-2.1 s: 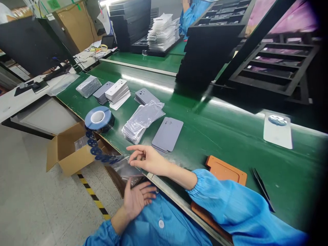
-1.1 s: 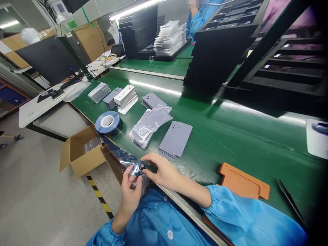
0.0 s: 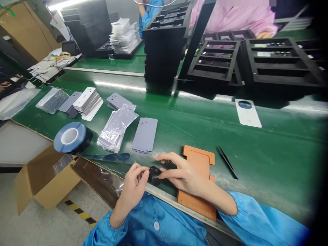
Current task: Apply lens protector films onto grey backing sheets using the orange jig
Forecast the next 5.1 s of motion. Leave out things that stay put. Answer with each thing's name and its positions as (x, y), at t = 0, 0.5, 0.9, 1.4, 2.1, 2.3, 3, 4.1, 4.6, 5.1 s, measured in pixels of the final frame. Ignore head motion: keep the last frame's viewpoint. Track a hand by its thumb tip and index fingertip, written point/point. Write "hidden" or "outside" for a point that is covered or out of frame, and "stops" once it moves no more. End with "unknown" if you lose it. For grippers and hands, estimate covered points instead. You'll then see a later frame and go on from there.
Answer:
round dark lens protector film: (155, 176) (157, 169) (171, 172) (204, 161) stops
left hand: (147, 170)/(151, 171) (151, 168)/(152, 172) (155, 173)/(154, 172) (156, 173)/(156, 171) (187, 176)/(191, 165) (191, 177)/(194, 163) (190, 175)/(194, 164) (190, 175)/(196, 159) stops
right hand: (164, 171)/(158, 179) (174, 163)/(169, 154) (175, 167)/(171, 166) (210, 156)/(203, 157) (209, 158)/(202, 156) (210, 158)/(203, 156) (210, 158)/(203, 157) (211, 158)/(206, 157) (214, 166)/(212, 163) (211, 156)/(211, 158)

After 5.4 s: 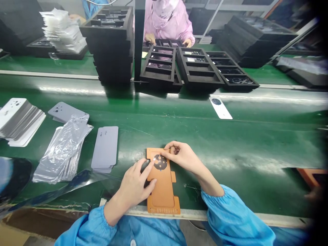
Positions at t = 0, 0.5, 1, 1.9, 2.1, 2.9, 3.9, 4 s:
grey backing sheet with white reverse: (106, 147) (106, 147) (108, 146) (163, 181) (162, 179) (162, 181) stops
left hand: (152, 179)/(154, 161) (148, 177)/(148, 169) (146, 176)/(146, 173) (155, 185)/(150, 159) stops
right hand: (163, 153)/(165, 153) (148, 145)/(150, 146) (113, 133)/(114, 127) (171, 164)/(163, 156) (166, 163)/(161, 152) (167, 166)/(161, 153) (160, 180)/(156, 162) (163, 181)/(161, 164)

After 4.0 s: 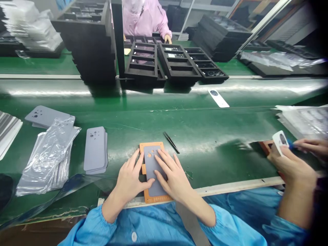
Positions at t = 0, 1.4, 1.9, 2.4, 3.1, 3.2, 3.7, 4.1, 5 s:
clear film strip of lens protectors: (63, 190) (63, 190) (63, 190) (66, 195) (80, 202) (85, 197) (69, 193) (60, 196) (67, 194)
grey backing sheet with white reverse: (154, 171) (147, 105) (155, 102) stops
round dark lens protector film: hidden hidden hidden hidden (104, 185) (109, 183) (102, 184) (101, 188) (115, 185)
left hand: (150, 177)/(144, 151) (134, 164)/(131, 176) (143, 171)/(137, 181) unknown
right hand: (157, 171)/(153, 155) (151, 102)/(153, 100) (110, 134)/(112, 132) (94, 177)/(92, 182) (117, 180)/(118, 186) (118, 182)/(118, 187) (120, 203)/(114, 207) (114, 223)/(116, 222) (123, 183)/(122, 186)

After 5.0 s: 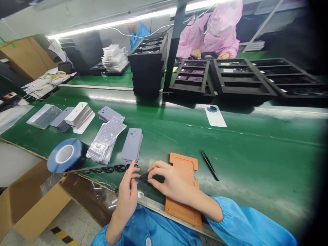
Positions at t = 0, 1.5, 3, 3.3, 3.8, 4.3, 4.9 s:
clear film strip of lens protectors: (107, 169) (106, 171) (106, 171) (106, 171) (106, 171) (106, 171) (115, 182)
round dark lens protector film: (143, 178) (192, 165) (195, 159) (195, 158) (194, 160) (189, 166) (173, 163)
left hand: (132, 178)/(134, 162) (176, 178)/(180, 168) (173, 175)/(181, 167) (174, 175)/(180, 167) (174, 174)/(180, 167) (171, 170)/(173, 172) (174, 215)/(173, 217)
right hand: (150, 178)/(149, 180) (195, 163)/(190, 173) (206, 167)/(194, 170) (207, 168)/(196, 170) (206, 170)/(194, 171) (206, 173)/(192, 172) (147, 181)/(143, 175)

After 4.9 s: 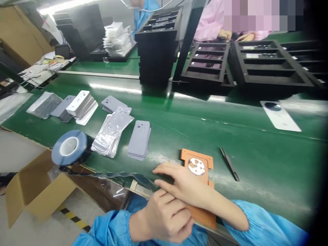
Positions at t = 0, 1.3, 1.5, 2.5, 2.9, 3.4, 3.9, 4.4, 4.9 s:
clear film strip of lens protectors: (120, 176) (112, 174) (112, 174) (110, 179) stops
grey backing sheet with white reverse: (139, 138) (139, 139) (140, 139) (204, 178) (200, 187) (194, 185) stops
left hand: (190, 218)/(187, 219) (143, 175)/(151, 168) (148, 176)/(154, 172) (168, 202)/(181, 202) (179, 199)/(181, 195) (178, 198)/(185, 192) (179, 197)/(185, 191) (180, 196)/(187, 187) (180, 196)/(188, 188)
right hand: (158, 180)/(154, 173) (141, 134)/(145, 123) (140, 133)/(143, 123) (211, 162)/(207, 150) (213, 172)/(207, 162) (192, 180)/(192, 161) (193, 181)/(196, 163) (200, 183)/(203, 166) (201, 183)/(202, 164)

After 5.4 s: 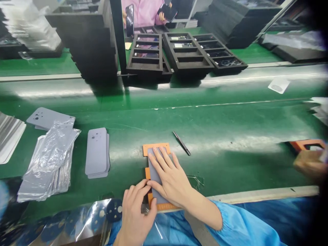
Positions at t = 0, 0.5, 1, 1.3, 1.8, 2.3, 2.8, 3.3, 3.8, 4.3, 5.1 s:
round dark lens protector film: hidden hidden hidden hidden hidden (143, 161) (148, 164) (151, 166) (150, 166) (141, 181) (135, 185)
grey backing sheet with white reverse: (158, 175) (160, 177) (161, 177) (160, 176) (161, 176) (147, 183) (150, 181) (153, 183) (152, 184) (149, 203) (144, 204)
left hand: (149, 196)/(151, 187) (149, 197)/(153, 187) (150, 198)/(154, 185) (152, 199)/(153, 184) (152, 199)/(154, 182) (145, 208)/(149, 187) (143, 198)/(149, 201) (144, 198)/(150, 197) (144, 199)/(151, 197) (139, 197)/(144, 196) (140, 199)/(144, 203)
right hand: (147, 180)/(149, 154) (159, 179)/(164, 156) (166, 184)/(165, 164) (164, 180)/(167, 159) (167, 177)/(167, 159) (157, 198)/(146, 185) (162, 182)/(158, 165) (158, 175)/(156, 161) (154, 174)/(152, 171) (148, 187)/(146, 170) (140, 195)/(136, 191)

